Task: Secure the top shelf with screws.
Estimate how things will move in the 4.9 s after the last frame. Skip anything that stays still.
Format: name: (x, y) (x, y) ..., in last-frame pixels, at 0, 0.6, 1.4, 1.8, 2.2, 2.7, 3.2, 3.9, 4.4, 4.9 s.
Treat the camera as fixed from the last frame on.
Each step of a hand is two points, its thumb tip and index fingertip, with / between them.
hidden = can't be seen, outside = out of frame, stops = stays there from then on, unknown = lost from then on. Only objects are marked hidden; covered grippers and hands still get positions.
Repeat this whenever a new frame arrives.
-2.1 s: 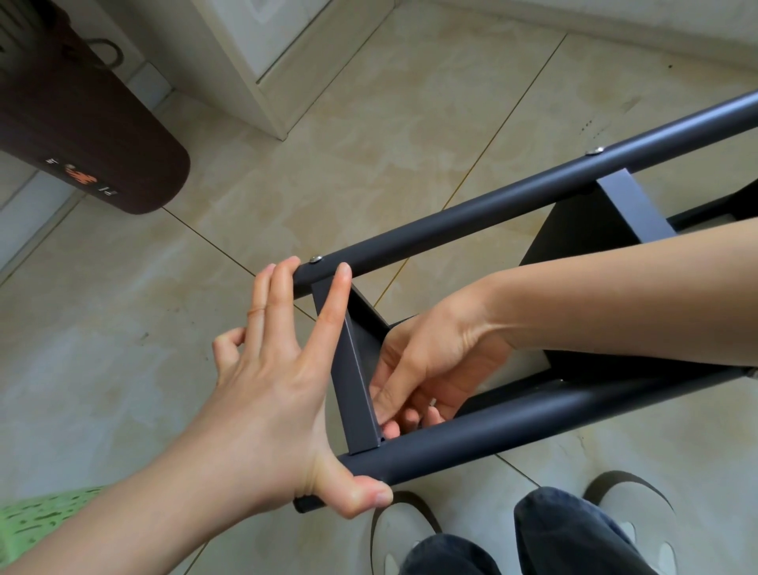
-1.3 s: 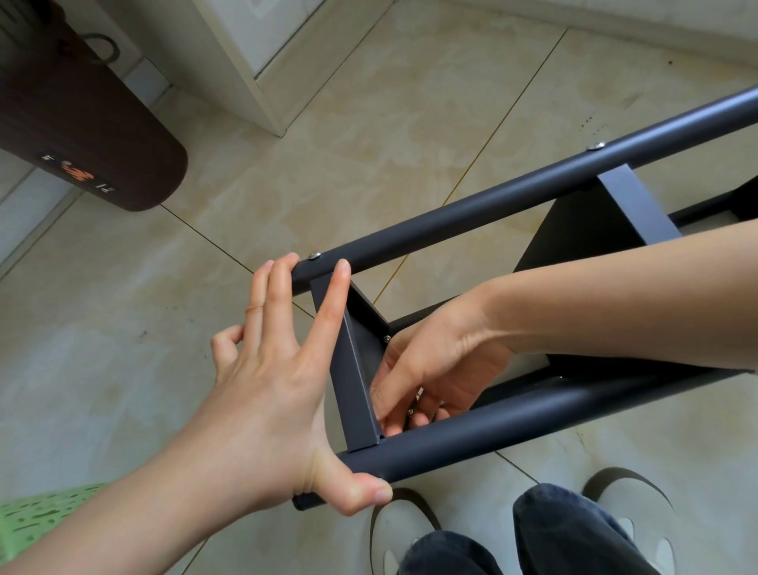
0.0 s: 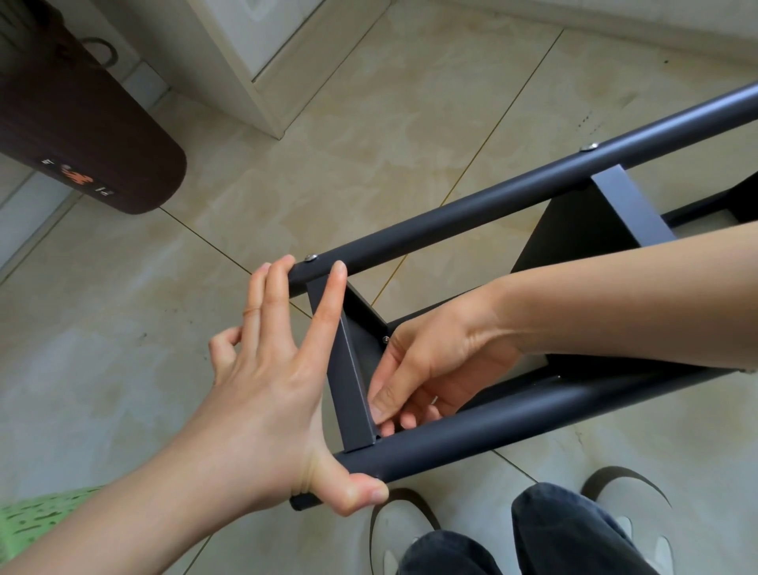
black three-tier shelf rack: (592, 276) (590, 277) (601, 290) (625, 301) (634, 310) (637, 313) (619, 293) (603, 284) (603, 276) (601, 277)
left hand: (380, 524)/(344, 260) (381, 523)/(338, 256) (393, 522)/(344, 268) (404, 492)/(345, 319) (396, 480)/(323, 349) (401, 481)/(360, 324) (392, 467)/(331, 359) (380, 467)/(340, 372) (386, 464)/(344, 372) (386, 468)/(344, 372)
right hand: (380, 429)/(382, 436) (372, 431)/(384, 433) (377, 410)/(375, 424) (390, 413)/(377, 429) (376, 400)/(375, 429) (365, 393)/(366, 413) (365, 396)/(381, 417) (362, 398)/(377, 416) (376, 403)/(380, 412) (373, 400)/(382, 413)

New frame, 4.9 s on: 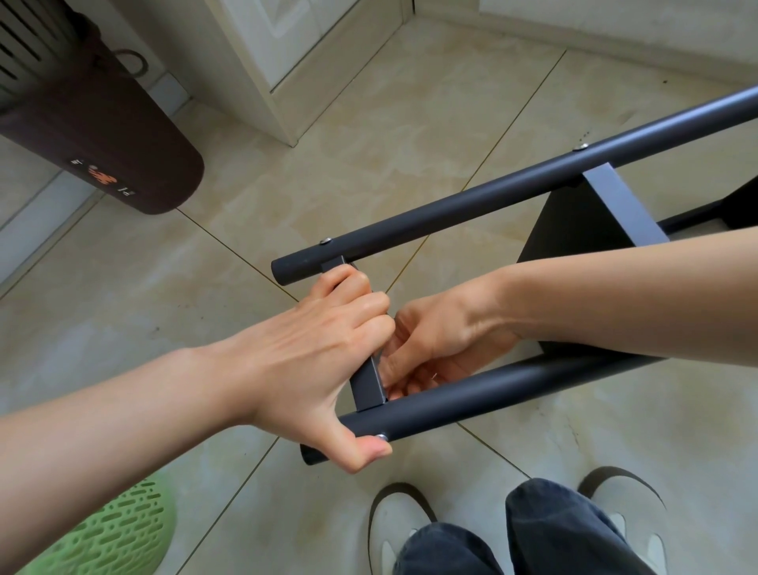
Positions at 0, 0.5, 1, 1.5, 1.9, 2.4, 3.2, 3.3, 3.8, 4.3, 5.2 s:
black three-tier shelf rack: (587, 268) (586, 268) (587, 269) (587, 270) (599, 274) (639, 310) (657, 293) (684, 286) hidden hidden hidden
left hand: (387, 441)/(351, 353) (387, 441)/(351, 356) (388, 443)/(350, 357) (388, 443)/(348, 356) (396, 445)/(360, 355) (401, 457)/(347, 301) (311, 364)/(332, 417) (294, 348)/(318, 414) unknown
right hand: (377, 383)/(384, 395) (369, 383)/(381, 397) (370, 384)/(372, 397) (369, 386)/(367, 393) (398, 366)/(418, 394) (480, 402)/(504, 389) (487, 364)/(509, 346) (492, 353)/(522, 339) unknown

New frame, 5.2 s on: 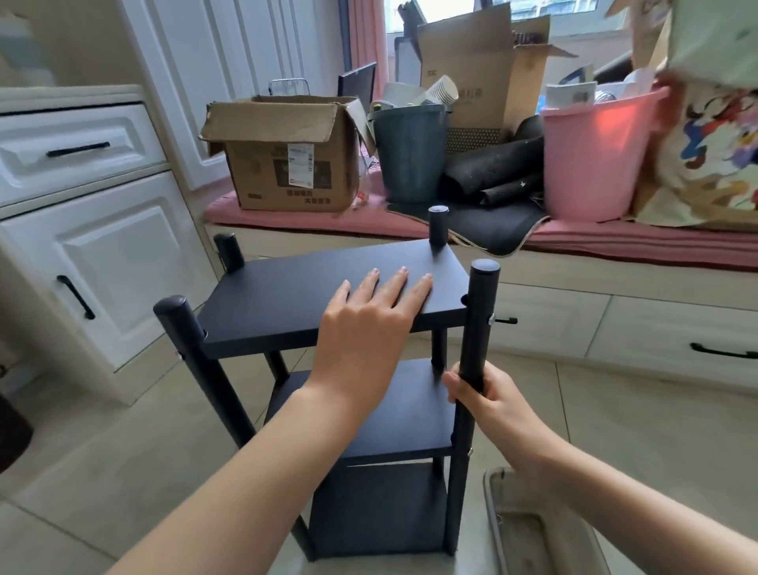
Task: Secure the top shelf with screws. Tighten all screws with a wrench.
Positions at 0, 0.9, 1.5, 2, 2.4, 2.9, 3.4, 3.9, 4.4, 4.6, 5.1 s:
black three-tier shelf rack: (365, 409) (405, 421) (410, 429) (407, 430) (410, 428) (415, 422) (407, 423) (383, 433) (347, 439) (352, 428) (363, 435)
small silver wrench: hidden outside outside outside hidden hidden hidden (481, 455) (441, 395) (447, 383) (433, 369)
left hand: (364, 351)/(410, 286) (391, 322)/(427, 285) (417, 318)/(434, 272) (414, 318)/(431, 271) (417, 319)/(432, 270) (414, 318)/(433, 271) (405, 319)/(432, 273) (382, 342)/(386, 296) (249, 339)/(183, 290) (263, 369)/(251, 339) (295, 387)/(290, 439)
right hand: (442, 374)/(453, 390) (517, 447)/(514, 434) (538, 573)/(532, 568) outside outside (520, 563)/(513, 561) (509, 508)/(506, 511) (494, 421)/(495, 428) (473, 379)/(458, 376) (480, 368)/(465, 367) (453, 356)/(450, 354)

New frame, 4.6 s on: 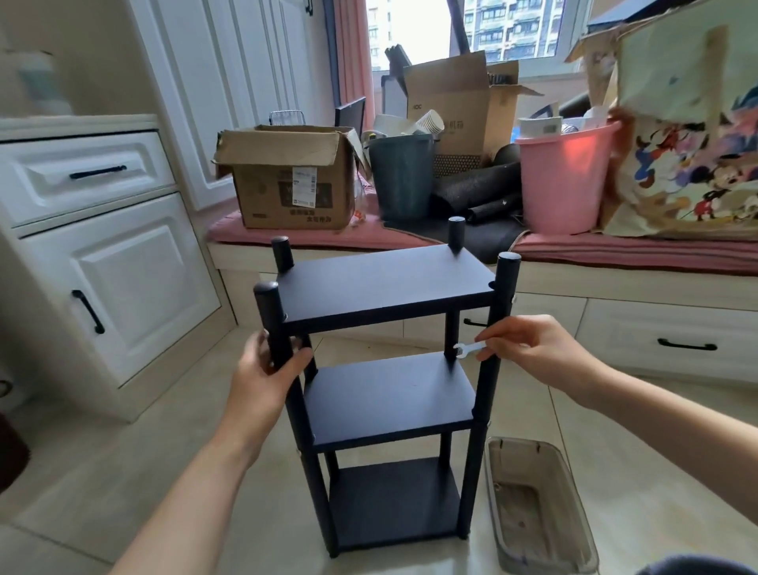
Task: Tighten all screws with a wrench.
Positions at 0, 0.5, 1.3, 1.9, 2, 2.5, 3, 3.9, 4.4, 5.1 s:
black three-tier shelf rack: (387, 397) (401, 398) (381, 413) (394, 411) (394, 411) (399, 411) (401, 408) (404, 409) (395, 405) (393, 413)
small silver wrench: (470, 347) (459, 336) (361, 319) (372, 317) (378, 314) (375, 305) (376, 303) (374, 302) (372, 304) (368, 307)
left hand: (310, 350)/(295, 327) (348, 354)/(342, 402) (314, 281)/(349, 352) (344, 281)/(369, 318) (348, 280)/(370, 312) (348, 278)/(368, 313) (345, 281)/(349, 251) (356, 281)/(359, 257) (341, 284)/(345, 259) (337, 288)/(339, 263)
right hand: (490, 344)/(479, 343) (468, 334)/(465, 333) (374, 329)/(371, 335) (372, 340)/(373, 341) (377, 336)/(380, 335) (372, 320)/(374, 321) (372, 317)/(378, 320) (367, 311)/(373, 318) (346, 310)/(353, 314) (370, 322)/(371, 323)

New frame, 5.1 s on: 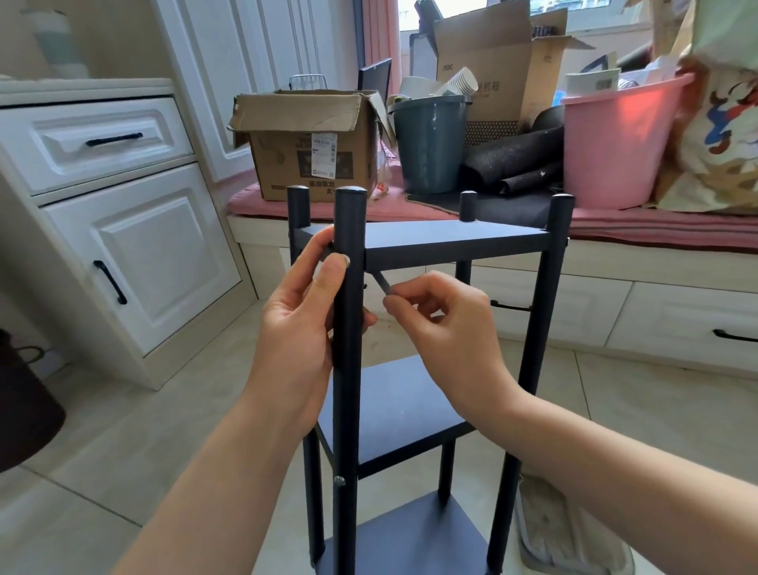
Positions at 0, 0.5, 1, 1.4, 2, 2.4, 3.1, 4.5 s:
black three-tier shelf rack: (409, 409) (412, 407) (406, 407) (406, 404) (403, 404) stops
small silver wrench: (383, 282) (389, 281) (389, 280) (386, 278) (375, 279) (378, 279) (383, 280) (365, 277)
right hand: (386, 301)/(388, 302) (392, 292)/(395, 294) (393, 289)/(391, 286) (391, 288)/(388, 289) (374, 290)/(373, 291) (358, 289)/(357, 290) (385, 293)/(389, 300) (363, 291)/(361, 299)

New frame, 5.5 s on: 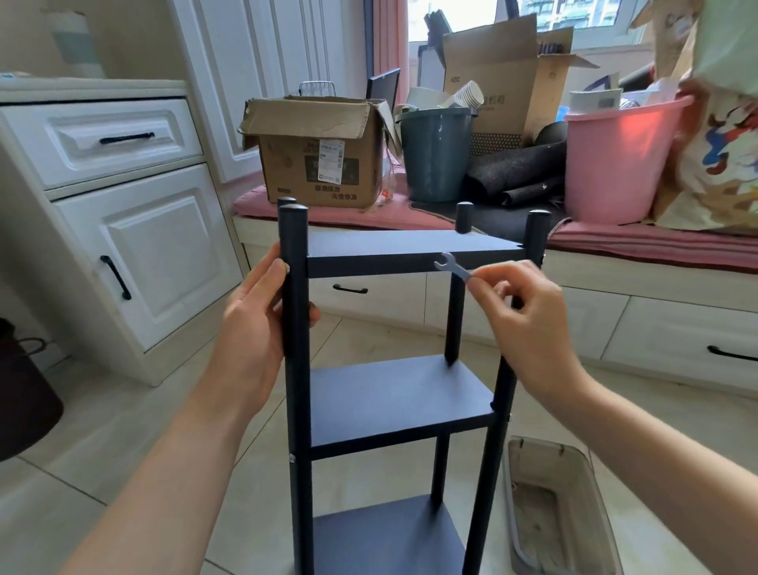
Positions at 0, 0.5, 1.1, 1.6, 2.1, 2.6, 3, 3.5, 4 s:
black three-tier shelf rack: (397, 401) (381, 400) (385, 397) (371, 401) (351, 409) (313, 412) (306, 413) (308, 415) (331, 410)
small silver wrench: (456, 268) (477, 293) (467, 294) (430, 295) (380, 304) (350, 281) (349, 290) (344, 291) (362, 285)
left hand: (282, 259)/(300, 238) (294, 276)/(290, 265) (287, 298)/(255, 251) (284, 323)/(212, 274) (342, 309)/(347, 239) (306, 278)/(308, 233) (281, 293)/(296, 242) (332, 259)/(313, 253) (330, 253)/(339, 235)
right hand: (469, 280)/(467, 283) (486, 300)/(481, 301) (477, 303)/(477, 301) (440, 304)/(439, 300) (396, 313)/(392, 307) (368, 296)/(362, 294) (357, 303)/(355, 309) (352, 293)/(343, 301) (377, 294)/(369, 300)

